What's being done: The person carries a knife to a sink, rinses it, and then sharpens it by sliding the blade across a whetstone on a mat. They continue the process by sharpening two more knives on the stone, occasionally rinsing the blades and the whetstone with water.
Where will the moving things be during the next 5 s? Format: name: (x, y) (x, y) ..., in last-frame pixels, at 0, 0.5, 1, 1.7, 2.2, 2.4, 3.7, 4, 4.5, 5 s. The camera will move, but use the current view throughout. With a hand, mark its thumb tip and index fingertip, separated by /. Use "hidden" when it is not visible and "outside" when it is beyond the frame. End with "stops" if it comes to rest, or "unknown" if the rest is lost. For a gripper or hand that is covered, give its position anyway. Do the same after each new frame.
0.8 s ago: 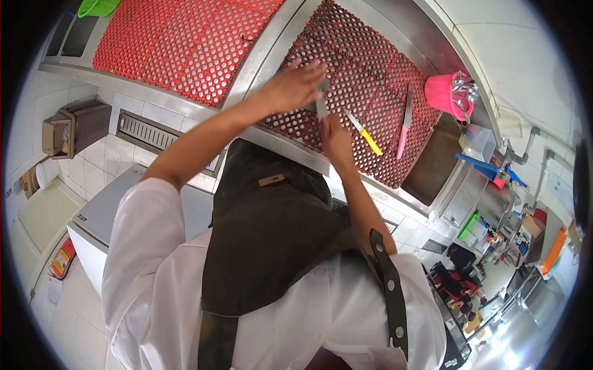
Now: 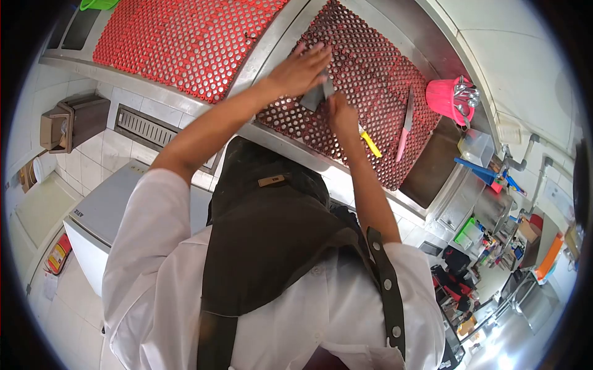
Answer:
large yellow-handled knife: (329, 91) (326, 136) (322, 134) (324, 143) (326, 102) (328, 123) (336, 81) (363, 44) (377, 101) (378, 95)
pink-handled knife: (407, 125) (407, 125) (407, 125) (407, 125) (407, 125) (407, 125) (407, 125) (407, 125) (407, 125) (409, 157)
left hand: (324, 77)/(329, 55) (323, 125)/(327, 99) (322, 123)/(326, 97) (325, 133)/(329, 107) (328, 85)/(329, 59) (330, 116)/(334, 89) (339, 78)/(340, 51) (343, 20)/(338, 1) (330, 99)/(334, 79) (329, 101)/(336, 83)
right hand: (330, 97)/(334, 100) (327, 144)/(331, 144) (323, 140)/(326, 139) (326, 143)/(328, 147) (329, 112)/(332, 115) (330, 130)/(333, 130) (337, 90)/(342, 91) (364, 49)/(360, 56) (376, 117)/(381, 108) (403, 163)/(411, 156)

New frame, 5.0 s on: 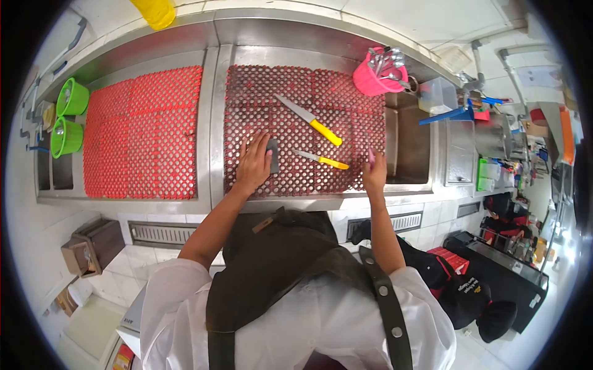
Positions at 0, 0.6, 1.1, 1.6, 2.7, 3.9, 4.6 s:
pink-handled knife: (371, 152) (301, 181) (272, 139) (267, 133) (281, 172) stops
left hand: (269, 152)/(266, 134) (292, 197)/(284, 174) (261, 143)/(252, 118) (258, 135)/(247, 111) (275, 179)/(271, 154) (281, 175)/(273, 150) (276, 172)/(268, 148)
right hand: (368, 161)/(371, 150) (310, 182)/(316, 181) (278, 144)/(285, 146) (275, 138)/(278, 138) (291, 180)/(292, 179) (293, 172)/(295, 173) (289, 176)/(293, 175)

